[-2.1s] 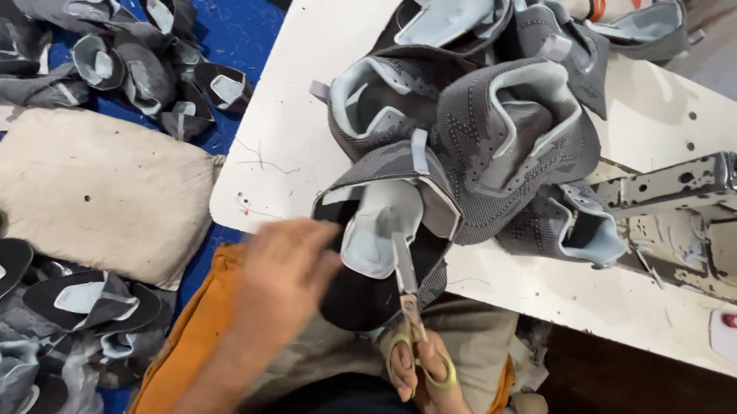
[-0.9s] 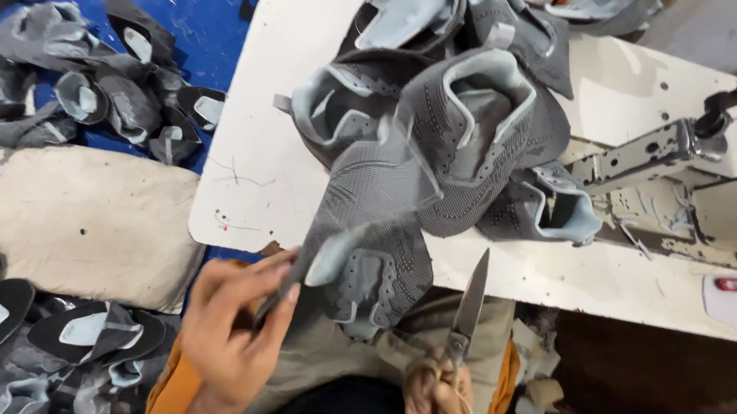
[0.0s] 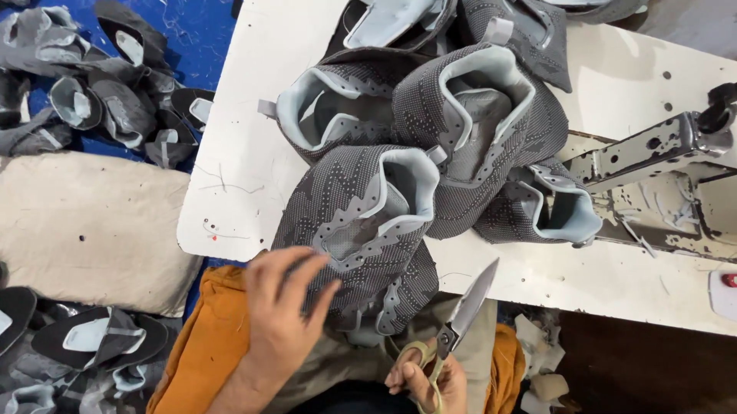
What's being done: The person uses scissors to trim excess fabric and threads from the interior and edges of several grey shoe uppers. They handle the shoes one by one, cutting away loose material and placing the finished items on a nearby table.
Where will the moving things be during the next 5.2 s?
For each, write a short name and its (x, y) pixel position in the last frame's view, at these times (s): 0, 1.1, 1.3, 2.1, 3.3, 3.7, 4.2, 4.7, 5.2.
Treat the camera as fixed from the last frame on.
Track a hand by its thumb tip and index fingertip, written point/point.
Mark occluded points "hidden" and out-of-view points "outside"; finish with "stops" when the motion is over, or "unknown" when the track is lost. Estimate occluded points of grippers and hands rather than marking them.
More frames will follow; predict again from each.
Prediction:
scissors with brass handles: (447, 338) (398, 337) (405, 347) (397, 347) (386, 345) (384, 340) (368, 330) (387, 300) (440, 352)
grey knit shoe upper: (357, 228) (355, 225) (355, 225) (357, 221) (360, 222) (360, 223) (355, 222) (345, 235) (325, 230)
left hand: (334, 279)/(315, 252) (338, 257)/(335, 255) (334, 256)/(330, 251) (330, 254)/(323, 255) (310, 251)/(305, 254) (300, 246)/(300, 226) (295, 254)/(291, 247) (260, 254)/(241, 226) (321, 327)/(328, 309)
right hand: (409, 361)/(412, 367) (432, 376)/(413, 387) (438, 385)/(418, 393) (433, 391)/(402, 396) (433, 378)/(397, 392) (419, 382)/(399, 394) (411, 362)/(381, 381) (423, 357)/(377, 355) (437, 404)/(427, 375)

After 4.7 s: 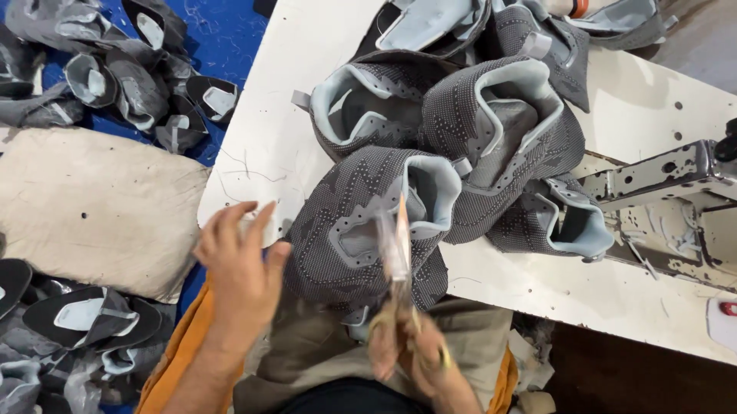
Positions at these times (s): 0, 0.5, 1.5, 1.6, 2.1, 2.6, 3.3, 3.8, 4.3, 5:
scissors with brass handles: (401, 293) (445, 351) (413, 328) (417, 334) (407, 345) (395, 351) (390, 347) (384, 363) (393, 345) (454, 407)
grey knit shoe upper: (368, 225) (354, 217) (387, 225) (387, 227) (385, 225) (382, 230) (382, 232) (384, 232) (367, 244) (388, 242)
left hand: (285, 235)/(270, 206) (341, 310)/(352, 292) (312, 265)/(329, 259) (309, 273)/(328, 263) (327, 294)/(336, 268) (329, 274)/(321, 267) (314, 289)/(314, 275) (308, 279)/(310, 274) (261, 254)/(258, 249) (347, 321)/(353, 305)
right hand: (435, 350)/(385, 347) (439, 400)/(431, 372) (413, 373)/(398, 375) (406, 366)/(399, 372) (406, 392)/(406, 407) (409, 396)/(392, 404) (428, 383)/(399, 402) (439, 393)/(387, 394) (415, 403)/(401, 411) (432, 408)/(418, 398)

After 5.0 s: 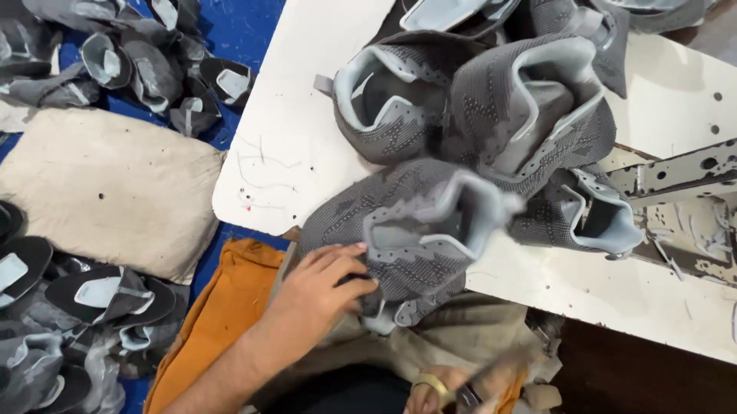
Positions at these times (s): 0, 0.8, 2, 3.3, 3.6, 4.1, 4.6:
scissors with brass handles: (465, 394) (478, 342) (427, 303) (462, 309) (434, 312) (473, 294) (462, 341)
grey knit shoe upper: (403, 228) (407, 222) (347, 229) hidden hidden (91, 281) (91, 281)
grey knit shoe upper: (415, 302) (415, 302) (415, 302) (384, 259) (239, 263) (394, 229) (403, 233)
left hand: (359, 309)/(366, 293) (417, 280)/(404, 235) (356, 257)/(329, 232) (356, 277)/(331, 236) (207, 318)/(206, 291) (319, 225)/(347, 218) (386, 280)/(389, 264)
right hand: (443, 396)/(428, 384) (453, 380)/(434, 362) (409, 312)/(443, 321) (438, 331)/(441, 335) (412, 340)/(417, 348) (435, 303)/(423, 297) (434, 376)/(434, 365)

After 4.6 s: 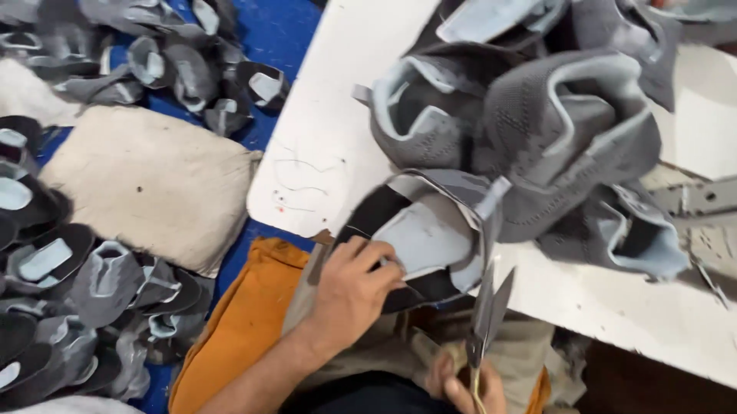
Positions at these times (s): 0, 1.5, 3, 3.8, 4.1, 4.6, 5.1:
scissors with brass handles: (477, 347) (405, 328) (406, 316) (442, 319) (431, 318) (430, 297) (428, 305)
grey knit shoe upper: (415, 239) (401, 234) (401, 224) (401, 223) (396, 222) (395, 228) (396, 231)
left hand: (397, 287)/(401, 271) (350, 240)/(350, 238) (370, 186)/(363, 186) (419, 219)/(425, 204) (406, 199)/(404, 198) (407, 209)/(400, 207) (400, 208)/(395, 205)
right hand: (448, 383)/(448, 371) (449, 356)/(399, 364) (429, 353)/(406, 359) (442, 352)/(432, 371) (440, 355)/(425, 371) (441, 325)/(431, 348) (454, 335)/(431, 359)

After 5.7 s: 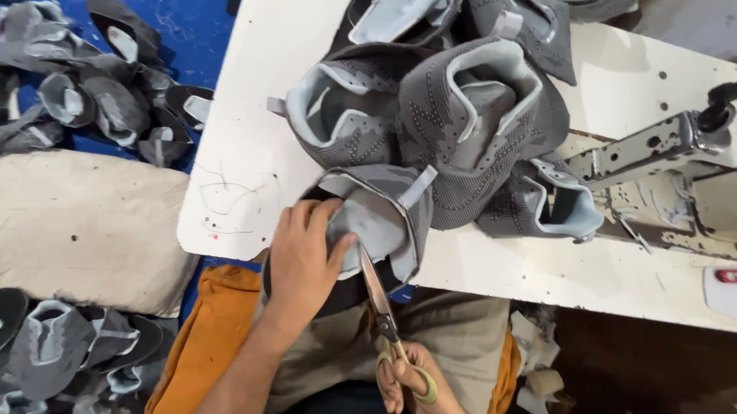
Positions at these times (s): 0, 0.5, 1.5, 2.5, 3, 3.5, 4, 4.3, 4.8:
scissors with brass handles: (387, 325) (398, 338) (375, 342) (403, 335) (400, 348) (399, 359) (426, 331) (439, 333) (408, 341)
grey knit shoe upper: (355, 239) (361, 224) (327, 245) (351, 242) (364, 249) (365, 249) (359, 251) (360, 248) (339, 241)
left hand: (346, 231)/(336, 201) (332, 219)/(329, 206) (267, 261)/(275, 241) (305, 267)/(308, 245) (328, 283)/(338, 278) (329, 277)/(332, 274) (293, 268)/(297, 260) (358, 325)/(356, 267) (284, 274)/(262, 272)
right hand: (399, 365)/(393, 380) (403, 387)/(395, 387) (367, 390)/(379, 365) (388, 379)/(409, 366) (436, 388)/(409, 406) (438, 394)/(403, 392) (402, 373)/(413, 369) (420, 363)/(420, 364) (386, 367)/(391, 361)

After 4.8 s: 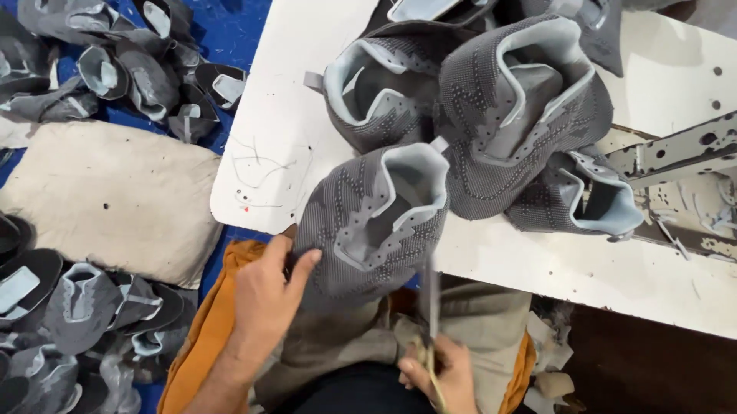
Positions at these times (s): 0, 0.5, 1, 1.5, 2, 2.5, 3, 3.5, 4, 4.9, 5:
scissors with brass handles: (428, 336) (425, 323) (422, 313) (411, 335) (397, 325) (423, 323) (393, 310) (390, 320) (374, 303) (415, 306) (417, 304)
grey knit shoe upper: (371, 228) (374, 230) (377, 222) (371, 223) (370, 226) (366, 224) (350, 201) (348, 201) (345, 202) (360, 230) (367, 230)
left hand: (314, 255)/(293, 251) (326, 260)/(315, 229) (352, 243)/(349, 230) (325, 246)/(323, 248) (319, 244)/(317, 247) (297, 269)/(276, 247) (324, 254)/(296, 221) (313, 234)/(308, 230) (311, 238)/(308, 234) (306, 226)/(281, 204) (310, 232)/(288, 216)
right hand: (405, 359)/(410, 354) (402, 349)/(406, 347) (402, 338)/(406, 341) (444, 370)/(420, 382) (435, 353)/(415, 370) (449, 356)/(414, 355) (401, 345)/(398, 355) (425, 351)/(403, 369) (406, 328)/(392, 349) (423, 351)/(401, 345) (418, 342)/(403, 344)

